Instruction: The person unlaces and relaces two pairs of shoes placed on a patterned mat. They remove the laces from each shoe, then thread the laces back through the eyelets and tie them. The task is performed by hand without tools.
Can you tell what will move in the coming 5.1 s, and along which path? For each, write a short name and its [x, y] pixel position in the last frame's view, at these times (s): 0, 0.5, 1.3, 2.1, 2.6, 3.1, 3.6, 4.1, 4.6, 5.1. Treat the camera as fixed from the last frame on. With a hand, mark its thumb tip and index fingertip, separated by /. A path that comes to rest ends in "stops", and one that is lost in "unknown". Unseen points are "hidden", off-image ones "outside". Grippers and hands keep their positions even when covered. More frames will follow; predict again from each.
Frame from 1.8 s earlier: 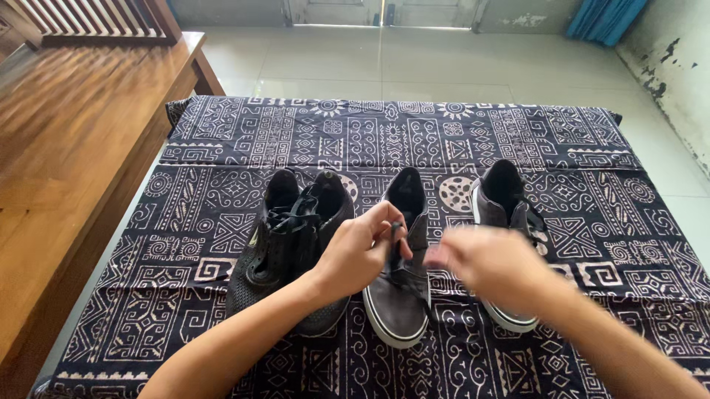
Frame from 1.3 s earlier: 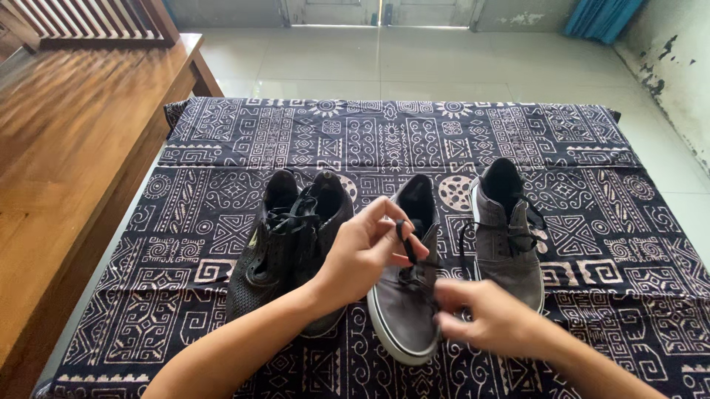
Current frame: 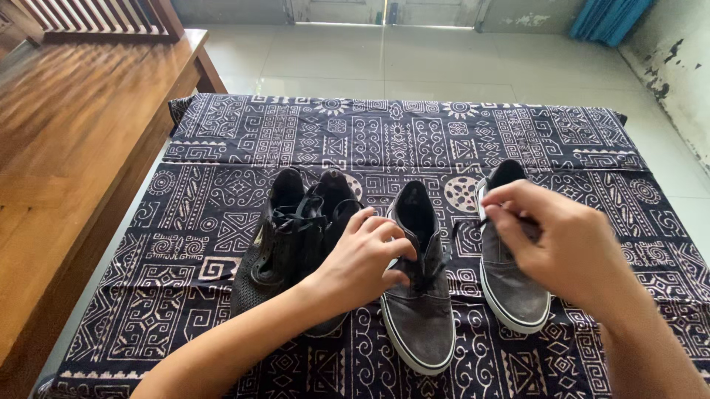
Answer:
gray sneaker with white sole: [417, 282] [421, 283] [424, 284] [435, 283] [435, 283] [435, 283] [435, 283] [426, 282] stops
black shoelace: [424, 276] [426, 281] [425, 273] [430, 235] [440, 228] [486, 243] [516, 259] [441, 301] [441, 296] [439, 291]
left hand: [404, 281]/[408, 258] [425, 267]/[423, 257] [423, 253]/[421, 243] [386, 205]/[397, 222] [407, 234]/[416, 245] [470, 249]/[486, 247] [502, 268]/[509, 264] [429, 272]/[434, 247] [419, 279]/[417, 273] [424, 284]/[430, 269]
right hand: [486, 211]/[486, 199] [441, 298]/[445, 279] [432, 290]/[430, 276] [542, 230]/[529, 228] [548, 224]/[543, 219] [563, 193]/[548, 174] [543, 187]/[527, 169] [475, 257]/[458, 240] [450, 290]/[453, 279] [443, 296]/[451, 287]

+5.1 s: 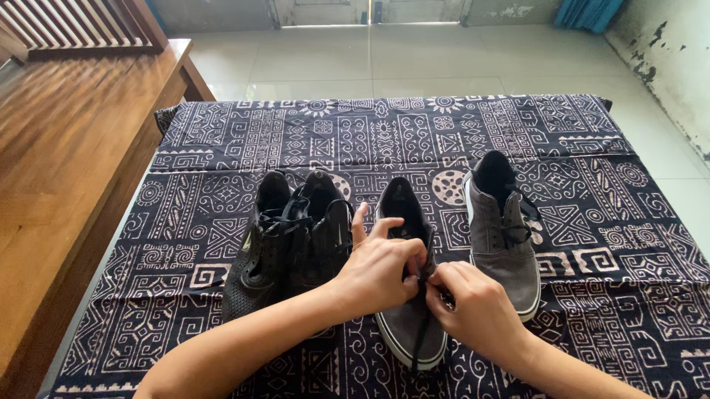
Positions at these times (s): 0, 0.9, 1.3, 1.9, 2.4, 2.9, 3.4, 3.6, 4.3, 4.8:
black shoelace: [424, 288] [415, 271] [412, 268] [419, 270] [416, 257] [412, 240] [421, 237] [421, 232] [415, 250] [417, 251]
left hand: [411, 282]/[415, 267] [397, 242]/[392, 219] [405, 213]/[386, 189] [422, 261]/[413, 253] [416, 243]/[410, 241] [407, 209]/[402, 207] [423, 260]/[416, 243] [423, 258]/[414, 242] [406, 234]/[404, 227] [400, 213]/[401, 201]
right hand: [430, 293]/[437, 284] [426, 266]/[420, 247] [411, 247]/[414, 242] [441, 287]/[467, 290] [458, 293]/[451, 279] [411, 255]/[419, 246] [443, 180]/[437, 181] [448, 176]/[446, 176] [429, 233]/[422, 209] [420, 257]/[425, 231]

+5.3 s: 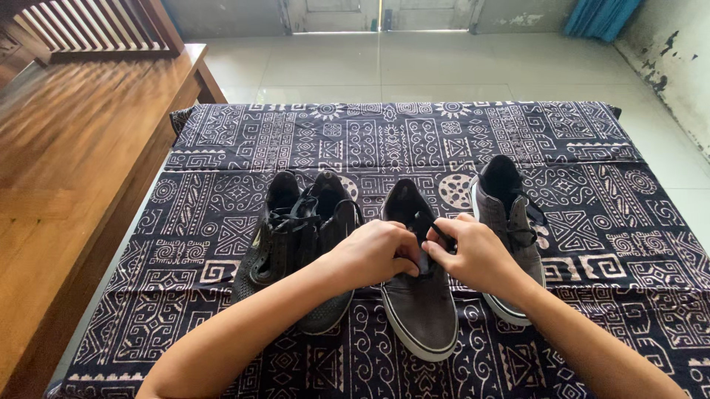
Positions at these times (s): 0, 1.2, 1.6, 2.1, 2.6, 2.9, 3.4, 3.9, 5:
black shoelace: [424, 255] [425, 264] [417, 266] [417, 262] [425, 268] [422, 269] [417, 270] [422, 283] [411, 286]
left hand: [415, 272]/[413, 260] [410, 223]/[406, 206] [353, 183]/[369, 190] [388, 244]/[385, 228] [421, 284]/[414, 279] [413, 280]/[411, 276] [409, 279]/[407, 274] [419, 287]/[412, 281] [396, 300]/[401, 297]
right hand: [427, 248]/[435, 242] [525, 168]/[518, 150] [610, 118]/[588, 102] [446, 248]/[437, 223] [431, 273]/[415, 248] [430, 273]/[416, 250] [423, 268]/[422, 252] [434, 296]/[424, 275] [421, 301]/[422, 277]

